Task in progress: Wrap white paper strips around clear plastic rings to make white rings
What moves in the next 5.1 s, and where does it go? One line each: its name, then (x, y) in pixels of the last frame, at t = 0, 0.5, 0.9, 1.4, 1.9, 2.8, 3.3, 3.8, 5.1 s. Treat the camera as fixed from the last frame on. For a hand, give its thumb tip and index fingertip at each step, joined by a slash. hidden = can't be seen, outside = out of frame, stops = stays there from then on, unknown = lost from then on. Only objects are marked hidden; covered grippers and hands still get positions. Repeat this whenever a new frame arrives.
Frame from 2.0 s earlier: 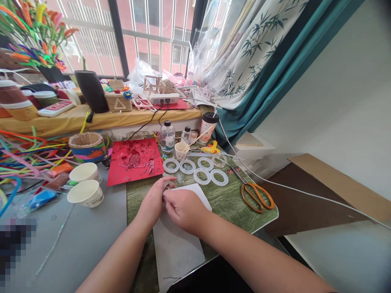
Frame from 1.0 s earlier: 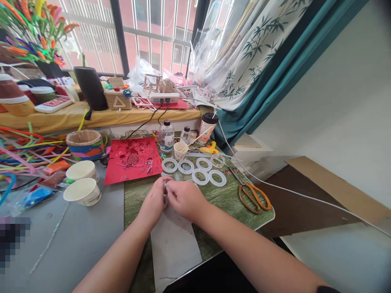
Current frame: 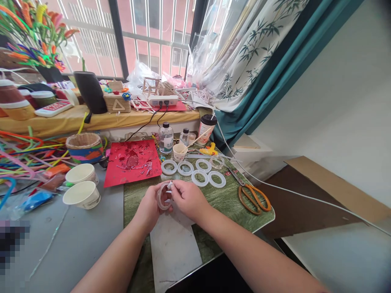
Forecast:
small folded white sandpaper strip: (170, 186) (165, 194) (168, 188) (163, 192) (166, 186) (163, 195) (164, 200) (159, 196) (162, 190)
right hand: (172, 187)/(168, 194) (164, 206)/(165, 208) (168, 202)/(169, 206) (165, 198)/(167, 205) (166, 188)/(168, 198) (164, 197)/(165, 204) (165, 211)/(166, 213) (163, 203)/(165, 207) (164, 204)/(166, 208)

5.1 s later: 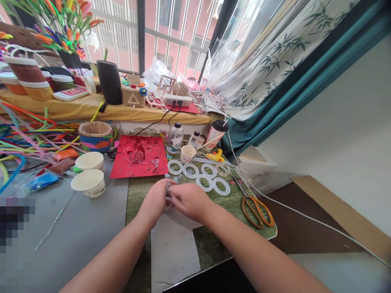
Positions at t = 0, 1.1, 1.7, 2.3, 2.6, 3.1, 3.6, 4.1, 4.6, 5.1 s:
clear resin ring: (169, 195) (172, 190) (176, 190) (173, 194) (176, 194) (171, 195) (168, 192) (167, 191) (171, 194) (169, 191)
small folded white sandpaper strip: (169, 189) (177, 183) (177, 186) (173, 189) (177, 188) (170, 201) (168, 199) (166, 196) (171, 189) (168, 197)
left hand: (168, 186)/(176, 185) (169, 175)/(179, 176) (176, 187)/(182, 180) (169, 182)/(178, 184) (171, 182)/(180, 186) (169, 181)/(177, 185) (167, 181)/(176, 185) (165, 178)/(175, 182) (169, 180)/(178, 184) (168, 180)/(178, 183)
right hand: (169, 203)/(170, 207) (176, 186)/(172, 192) (175, 186)/(173, 195) (173, 198)/(171, 206) (175, 205)/(172, 210) (171, 204)/(171, 212) (169, 206)/(167, 209) (168, 207)/(168, 213) (172, 200)/(173, 209) (170, 202)/(171, 211)

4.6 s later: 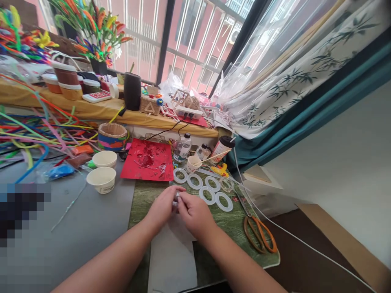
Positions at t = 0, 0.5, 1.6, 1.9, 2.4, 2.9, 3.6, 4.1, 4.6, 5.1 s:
small folded white sandpaper strip: (177, 196) (173, 203) (177, 200) (176, 204) hidden hidden (171, 203) (171, 194) (176, 190) hidden
left hand: (176, 187)/(184, 192) (175, 186)/(184, 191) (173, 188)/(180, 192) (171, 188)/(179, 191) (170, 188)/(180, 190) (170, 189)/(180, 190) (168, 184)/(179, 189) (169, 181)/(179, 187) (172, 183)/(181, 186) (172, 185)/(180, 189)

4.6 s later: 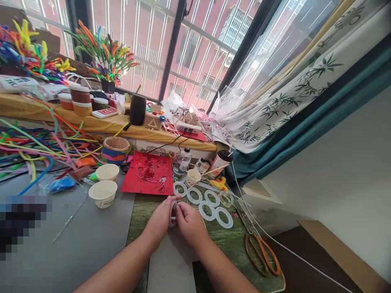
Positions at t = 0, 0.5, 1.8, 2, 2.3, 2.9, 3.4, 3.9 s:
clear resin ring: (173, 213) (172, 212) (175, 210) (178, 213) (178, 215) (178, 208) (175, 204) hidden
small folded white sandpaper strip: (176, 204) hidden (194, 212) (194, 211) (193, 212) (194, 212) (198, 213) (179, 214)
left hand: (172, 196)/(181, 200) (172, 199)/(180, 203) (175, 196)/(179, 194) (181, 199)/(181, 196) (183, 200)/(181, 200) (176, 204)/(181, 192) (171, 190)/(176, 184) unknown
right hand: (175, 206)/(173, 216) (175, 215)/(173, 221) (194, 211)/(189, 222) (194, 212)/(189, 221) (194, 212)/(187, 218) (194, 212)/(188, 218) (197, 213)/(192, 222) (176, 214)/(173, 217)

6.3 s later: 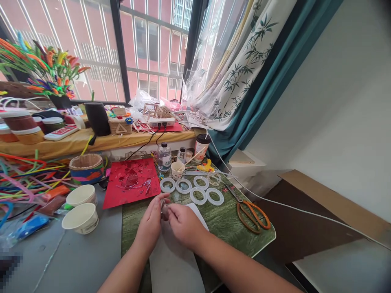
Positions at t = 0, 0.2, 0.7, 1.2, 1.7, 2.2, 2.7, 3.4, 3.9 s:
small folded white sandpaper strip: (166, 206) (162, 215) (168, 206) (167, 207) (167, 206) (167, 209) (167, 213) (167, 209) (167, 207)
right hand: (166, 216)/(167, 225) (163, 216)/(167, 226) (168, 206)/(170, 219) (163, 205)/(166, 217) (165, 209)/(165, 220) (169, 219)/(170, 228) (167, 218)/(170, 228) (168, 220)/(171, 228) (168, 221)/(167, 227)

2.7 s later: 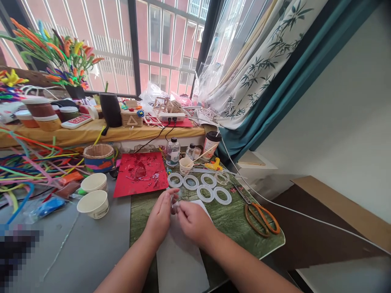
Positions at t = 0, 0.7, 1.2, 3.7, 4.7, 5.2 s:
clear resin ring: (175, 204) (176, 206) (175, 207) (171, 216) stops
small folded white sandpaper strip: (175, 207) (175, 203) (175, 201) hidden (195, 213) (195, 213)
plastic water bottle with white label: hidden hidden hidden (6, 277) outside outside
left hand: (169, 193)/(178, 192) (172, 196)/(182, 195) (169, 193)/(178, 194) (247, 292)/(244, 237) unknown
right hand: (176, 212)/(178, 222) (176, 214)/(180, 222) (176, 215)/(175, 220) (234, 228)/(201, 215) (222, 278)/(212, 243) outside/(209, 280)

